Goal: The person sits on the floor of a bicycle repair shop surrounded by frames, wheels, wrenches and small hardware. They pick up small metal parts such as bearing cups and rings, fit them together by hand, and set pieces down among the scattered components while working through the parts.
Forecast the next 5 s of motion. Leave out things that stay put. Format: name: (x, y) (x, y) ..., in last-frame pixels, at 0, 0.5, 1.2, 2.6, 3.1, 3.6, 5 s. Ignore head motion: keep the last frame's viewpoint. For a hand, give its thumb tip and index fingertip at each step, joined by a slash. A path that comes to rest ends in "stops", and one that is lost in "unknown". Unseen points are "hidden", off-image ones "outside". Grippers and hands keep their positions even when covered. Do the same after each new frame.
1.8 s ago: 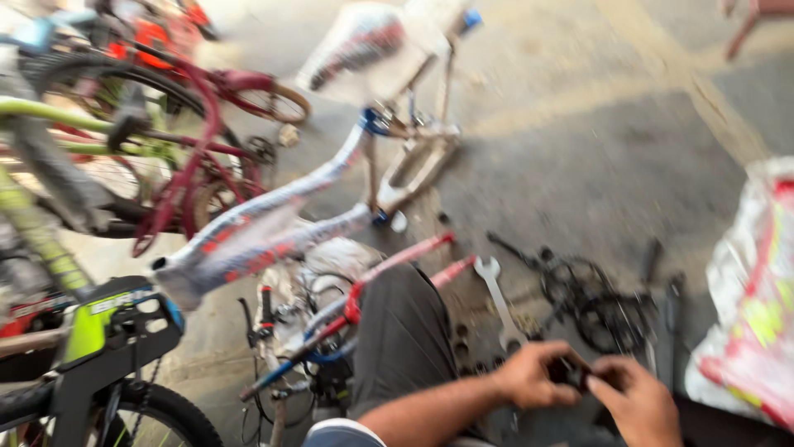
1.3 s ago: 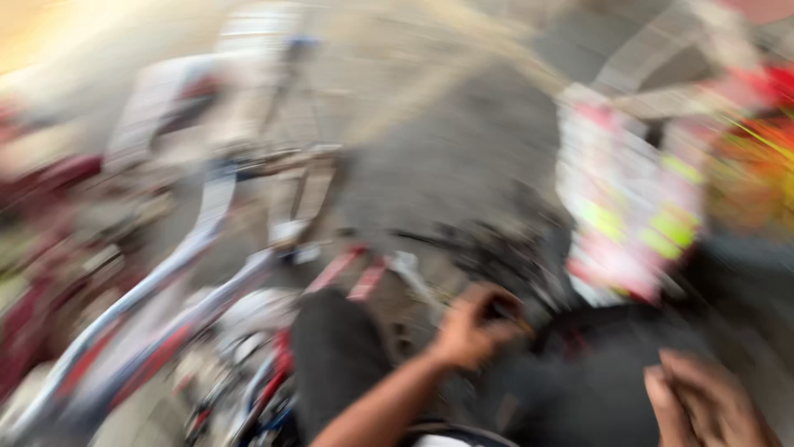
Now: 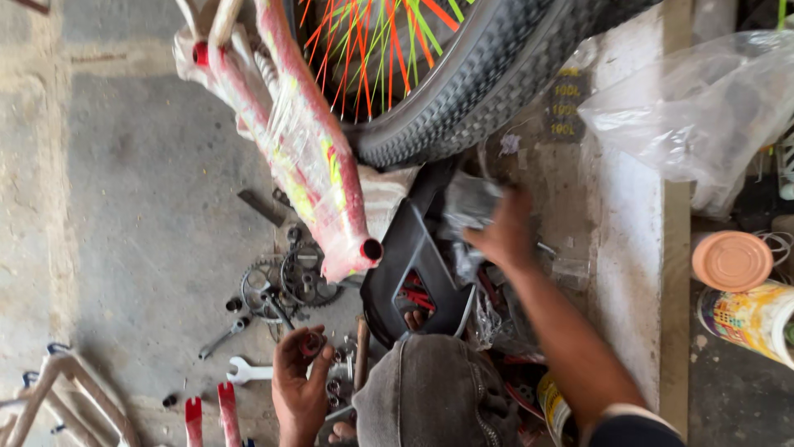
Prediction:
grey plastic parts bag: (471, 205) (525, 314) (533, 298) stops
small clear bag of hardware: hidden (525, 221) (527, 215) hidden hidden hidden (522, 241)
crumpled clear plastic wrap: hidden hidden hidden hidden (560, 102) (559, 95) (542, 163)
right hand: (460, 226)/(494, 180) (535, 341)/(545, 280) (527, 197)/(537, 181) (496, 70)/(524, 37) (438, 114)/(450, 83) (483, 133)/(511, 103) (506, 177)/(498, 163)

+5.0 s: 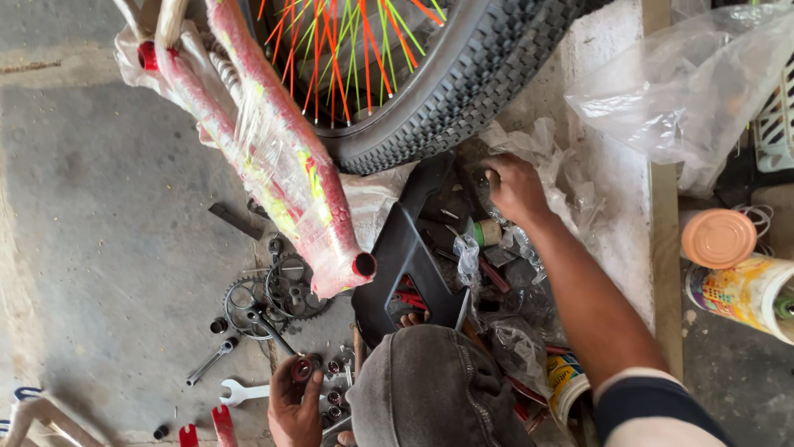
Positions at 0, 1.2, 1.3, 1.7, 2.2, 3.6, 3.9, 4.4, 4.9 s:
red metal bearing cup: (301, 369) (303, 373) (303, 375) (304, 376) (305, 375) (303, 375) (307, 369) (310, 379) (333, 404)
small dark metal ring: hidden hidden hidden (479, 185) (497, 189) (530, 147) (531, 159) (532, 183) (455, 252)
left hand: (317, 371)/(295, 354) (320, 375)/(298, 358) (319, 375)/(297, 358) (319, 376)/(298, 360) (319, 378)/(299, 361) (320, 369)/(295, 352) (324, 365)/(300, 348) (327, 382)/(305, 367) (343, 425)/(320, 385)
right hand: (492, 167)/(483, 154) (482, 189)/(471, 178) (481, 186)/(472, 176) (480, 184)/(476, 170) (486, 180)/(483, 171) (524, 133)/(519, 127) (516, 141)/(514, 135) (540, 140)/(516, 163) (457, 227)/(448, 219)

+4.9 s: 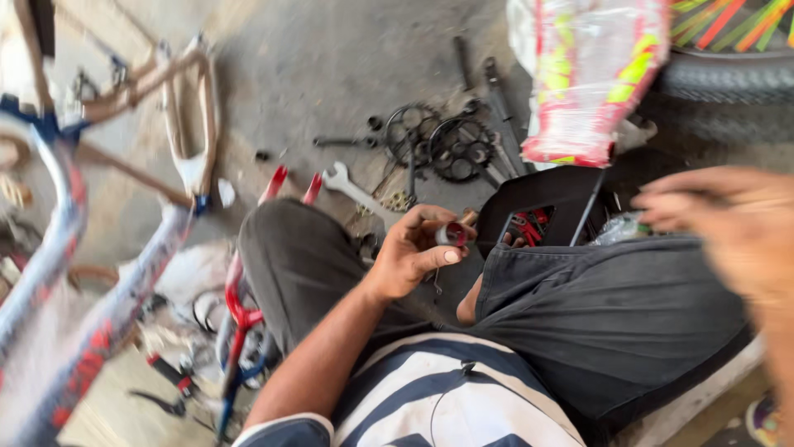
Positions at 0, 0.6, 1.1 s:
red metal bearing cup: (453, 235) (454, 218) (456, 222)
small dark metal ring: (599, 232) (475, 217) (467, 221)
left hand: (452, 252)/(451, 216) (450, 232)/(456, 204) (449, 232)/(454, 209)
right hand: (663, 206)/(654, 196) (490, 218)/(482, 210) (477, 224)/(472, 215)

